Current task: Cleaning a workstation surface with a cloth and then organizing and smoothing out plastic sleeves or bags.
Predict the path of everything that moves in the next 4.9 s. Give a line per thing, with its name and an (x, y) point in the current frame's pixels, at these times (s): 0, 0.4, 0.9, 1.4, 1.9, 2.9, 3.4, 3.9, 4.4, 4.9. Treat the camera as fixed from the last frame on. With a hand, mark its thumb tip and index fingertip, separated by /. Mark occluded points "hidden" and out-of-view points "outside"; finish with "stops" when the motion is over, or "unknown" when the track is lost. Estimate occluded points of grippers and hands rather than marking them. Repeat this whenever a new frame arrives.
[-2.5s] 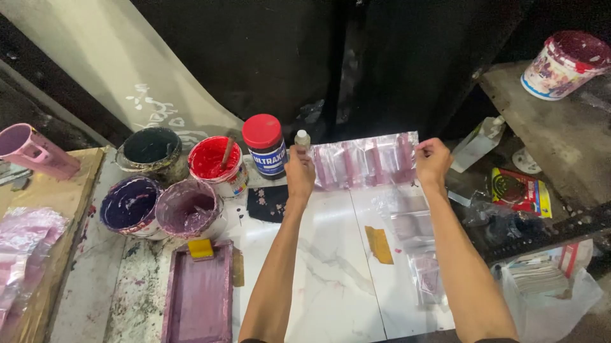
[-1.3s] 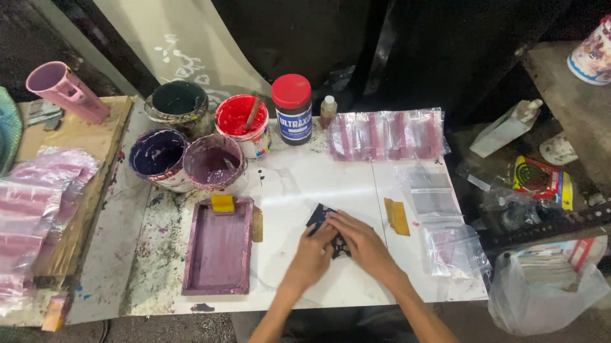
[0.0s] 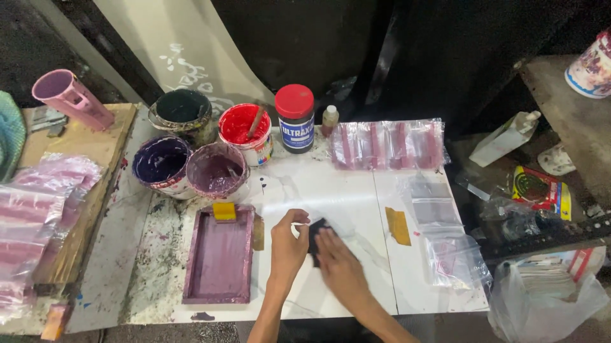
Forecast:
black cloth with floral print: (321, 240) (314, 210) (280, 205) (296, 269) (309, 260) (366, 239) (369, 240) (346, 246) (347, 215) (307, 228)
left hand: (297, 228)/(307, 218) (274, 233)/(281, 218) (253, 231)/(253, 214) (258, 225)/(258, 209) (269, 230)/(273, 211) (320, 229)/(319, 206) (315, 229)/(316, 207) (294, 228)/(291, 203) (294, 229)/(283, 203) (275, 232)/(270, 207)
right hand: (318, 256)/(315, 236) (309, 220)/(311, 203) (281, 216)/(267, 203) (303, 275)/(278, 272) (324, 274)/(297, 261) (378, 260)/(370, 233) (374, 257)/(371, 232) (355, 262)/(342, 243) (347, 225)/(347, 204) (309, 241)/(304, 221)

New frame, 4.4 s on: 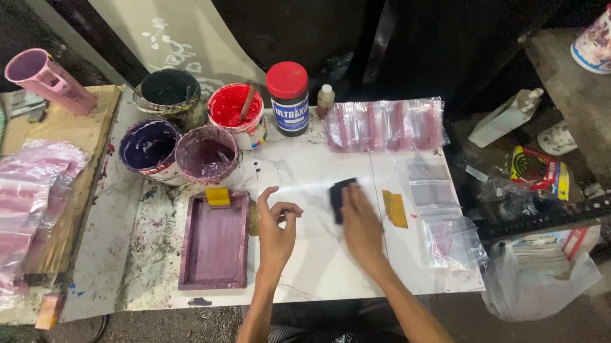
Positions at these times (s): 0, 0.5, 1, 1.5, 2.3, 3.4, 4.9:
black cloth with floral print: (344, 199) (302, 214) (276, 241) (283, 199) (342, 186) (305, 249) (291, 161)
left hand: (289, 215)/(277, 188) (270, 218)/(263, 193) (233, 216)/(222, 195) (252, 216)/(244, 191) (272, 210)/(270, 187) (279, 227)/(286, 215) (312, 176)/(315, 169)
right hand: (343, 209)/(344, 189) (305, 227)/(299, 206) (275, 254)/(261, 237) (282, 211)/(275, 191) (336, 195)/(339, 175) (294, 266)/(279, 250) (406, 209)/(401, 204)

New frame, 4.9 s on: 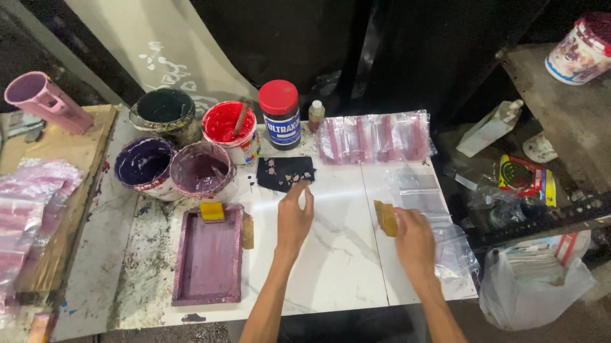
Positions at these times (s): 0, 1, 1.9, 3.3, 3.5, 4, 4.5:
clear plastic sleeve strip: (430, 219) (430, 219) (422, 214) (406, 216) (388, 211) (365, 213) (323, 225)
left hand: (307, 188)/(309, 181) (326, 209)/(326, 207) (330, 212)/(330, 208) (372, 201)/(363, 189) (345, 195)/(338, 184) (314, 195)/(310, 184) (267, 214)/(270, 206)
right hand: (399, 218)/(394, 214) (415, 191)/(411, 187) (414, 198)/(414, 195) (397, 223)/(410, 192) (396, 218)/(398, 193) (404, 218)/(402, 202) (370, 220)/(372, 192)

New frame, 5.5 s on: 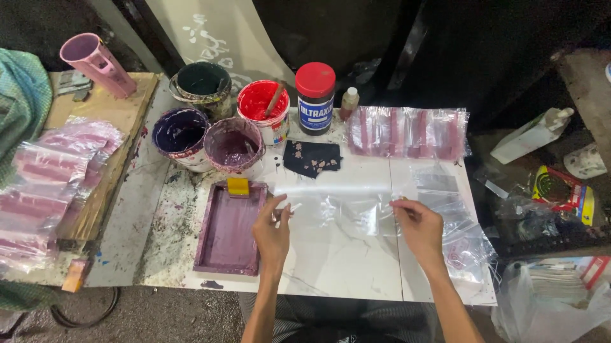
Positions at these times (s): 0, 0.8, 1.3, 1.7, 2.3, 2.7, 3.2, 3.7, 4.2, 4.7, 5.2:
left hand: (289, 209)/(287, 197) (289, 219)/(285, 208) (289, 216)/(280, 204) (285, 218)/(279, 213) (280, 221)/(275, 216) stops

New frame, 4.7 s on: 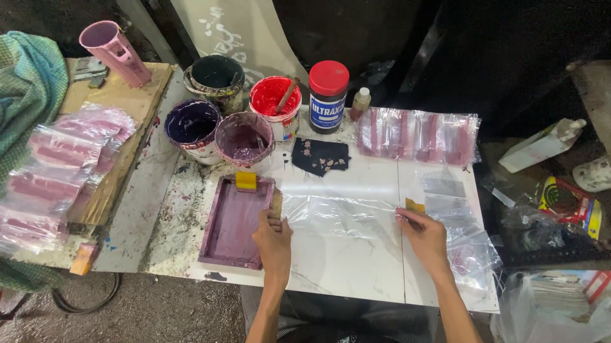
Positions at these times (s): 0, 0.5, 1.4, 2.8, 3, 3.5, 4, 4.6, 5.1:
left hand: (286, 221)/(278, 212) (286, 221)/(278, 211) (286, 225)/(274, 209) (322, 228)/(307, 203) (324, 230)/(309, 203) (327, 221)/(307, 198) (336, 229)/(319, 203) (332, 222)/(313, 198) (337, 228)/(318, 202)

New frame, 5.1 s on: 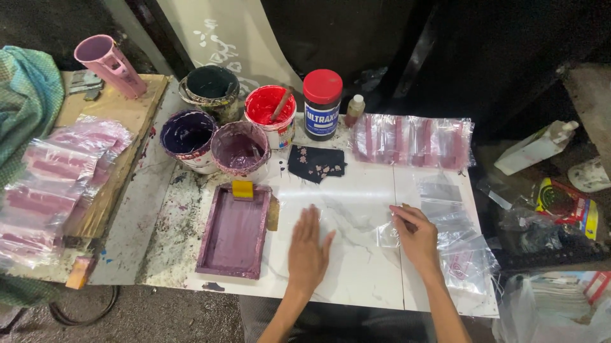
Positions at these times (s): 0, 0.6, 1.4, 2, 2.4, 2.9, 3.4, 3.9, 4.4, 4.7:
left hand: (335, 235)/(315, 209) (332, 248)/(317, 221) (333, 263)/(309, 234) (338, 246)/(320, 218) (344, 238)/(322, 213) (357, 238)/(337, 213) (350, 225)/(332, 203) (360, 231)/(348, 208) (325, 225)/(305, 202) (345, 234)/(330, 209)

